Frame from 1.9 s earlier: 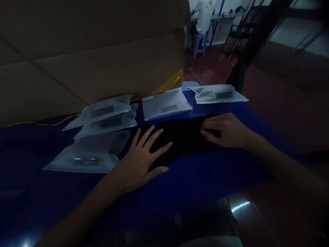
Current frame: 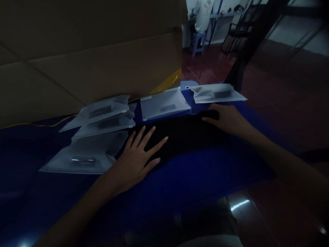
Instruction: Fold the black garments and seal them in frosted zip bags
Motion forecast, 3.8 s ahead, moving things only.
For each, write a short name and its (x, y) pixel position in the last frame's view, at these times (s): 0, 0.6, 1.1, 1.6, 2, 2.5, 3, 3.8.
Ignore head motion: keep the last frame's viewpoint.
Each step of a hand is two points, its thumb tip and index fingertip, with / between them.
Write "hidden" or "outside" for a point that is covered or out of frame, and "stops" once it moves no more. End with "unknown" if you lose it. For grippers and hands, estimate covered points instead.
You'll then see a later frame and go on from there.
black garment: (180, 135) (187, 143) (176, 153) (174, 150) (176, 149) (177, 142) (179, 139) (175, 146)
left hand: (159, 158)/(166, 139) (175, 172)/(172, 135) (160, 154)/(172, 134) (166, 167)/(172, 144) unknown
right hand: (203, 118)/(208, 117) (204, 126)/(200, 110) (188, 156)/(175, 148) (185, 158)/(170, 137) (191, 147)/(176, 131) (186, 136)/(182, 115) (188, 131)/(192, 120) (188, 167)/(184, 156)

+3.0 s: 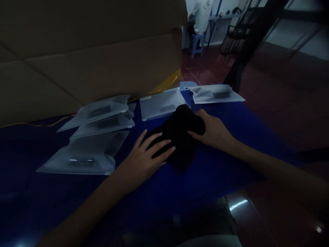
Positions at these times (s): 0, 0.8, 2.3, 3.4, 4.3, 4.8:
black garment: (179, 139) (174, 146) (175, 155) (174, 153) (173, 152) (176, 154)
frosted zip bag: (162, 104) (162, 104) (162, 118) (165, 120) (161, 121) (155, 123)
left hand: (163, 160)/(177, 149) (169, 170)/(174, 140) (151, 139)/(151, 130) (155, 145)/(161, 141) (153, 146)/(161, 144) (159, 151)/(166, 149)
right hand: (188, 132)/(192, 120) (188, 167)/(183, 156) (184, 154)/(171, 152) (181, 158)/(170, 158) (187, 144)/(166, 137) (187, 144)/(164, 140)

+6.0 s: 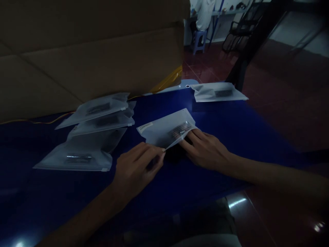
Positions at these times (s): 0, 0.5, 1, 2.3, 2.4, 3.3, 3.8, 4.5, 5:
black garment: (174, 146) (171, 139) (169, 128) (178, 135) (176, 131) (167, 141) (167, 145) (167, 144) (155, 139)
frosted zip bag: (168, 129) (171, 126) (169, 125) (181, 131) (178, 127) (166, 141) (166, 142) (166, 140) (151, 136)
left hand: (163, 151)/(166, 154) (154, 144)/(158, 146) (154, 141)/(156, 136) unknown
right hand: (186, 147)/(175, 135) (181, 155)/(173, 145) (176, 154)/(170, 133) (182, 156)/(184, 159) (184, 143)/(186, 148) (196, 150)/(195, 153) (179, 160)/(169, 131) (177, 155)/(169, 133) (187, 152)/(176, 124)

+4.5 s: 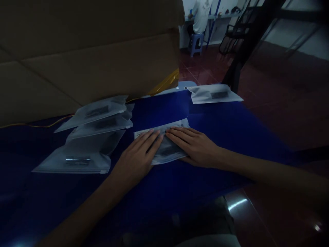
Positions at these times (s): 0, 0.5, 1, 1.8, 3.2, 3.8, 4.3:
black garment: (164, 145) (152, 141) hidden hidden hidden hidden hidden
frosted zip bag: (163, 142) (148, 138) (124, 128) (89, 113) stops
frosted zip bag: (213, 94) (213, 94) (213, 94) (213, 94) (164, 123) (160, 126) (160, 131)
black garment: hidden hidden hidden hidden (163, 123) (161, 127) (162, 134)
left hand: (152, 153)/(165, 137) (137, 146)/(159, 131) unknown
right hand: (174, 157)/(166, 135) (184, 154)/(172, 126) (179, 140)/(171, 122) (191, 117)/(196, 109) (185, 134)/(174, 132) (182, 148)/(179, 149) (175, 163)/(176, 164)

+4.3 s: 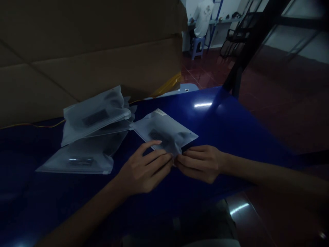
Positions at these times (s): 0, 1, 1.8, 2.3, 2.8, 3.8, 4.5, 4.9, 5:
frosted zip bag: (164, 132) (164, 122) (163, 126) (164, 126) (169, 133) (172, 134) (161, 120) (161, 113) (161, 113)
black garment: (164, 135) (164, 123) (164, 128) (164, 128) (169, 137) (174, 146) (171, 146) (172, 147) (173, 148)
left hand: (171, 163)/(176, 164) (142, 138)/(142, 140) (152, 146)/(156, 132) (151, 144)/(154, 137) (154, 153)/(159, 150) (163, 157)/(167, 139) (148, 142)/(157, 131) (151, 143)/(155, 126) (152, 145)/(155, 124)
right hand: (177, 164)/(178, 166) (197, 124)/(197, 128) (183, 155)/(176, 150) (183, 154)/(177, 150) (179, 153)/(167, 148) (182, 163)/(176, 154) (181, 156)/(174, 147) (181, 156)/(174, 145) (183, 150)/(175, 145)

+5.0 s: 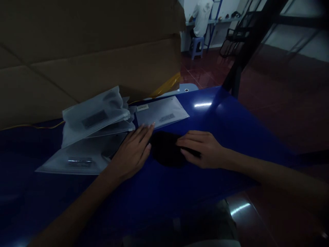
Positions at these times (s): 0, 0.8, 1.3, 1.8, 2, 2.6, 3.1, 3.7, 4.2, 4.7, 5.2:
black garment: (172, 148) (180, 144) (181, 144) (179, 138) (180, 138) (181, 141) (173, 139) (169, 140) (174, 142) (176, 161) (176, 155)
left hand: (152, 145)/(154, 124) (157, 158)/(173, 155) (158, 152)/(164, 140) (156, 151)/(158, 127) (157, 153)/(161, 130) (165, 173)/(170, 163) (152, 151)/(147, 143) (144, 140)/(145, 135) (149, 160)/(149, 162) (144, 176)/(166, 176) (159, 178)/(166, 149)
right hand: (182, 151)/(175, 146) (190, 124)/(188, 116) (178, 169)/(173, 144) (182, 140)/(187, 148) (183, 134)/(193, 146) (197, 120)/(192, 112) (199, 121)/(201, 112) (189, 132)/(184, 126) (203, 146)/(205, 145) (229, 176)/(209, 174) (218, 172)/(194, 154)

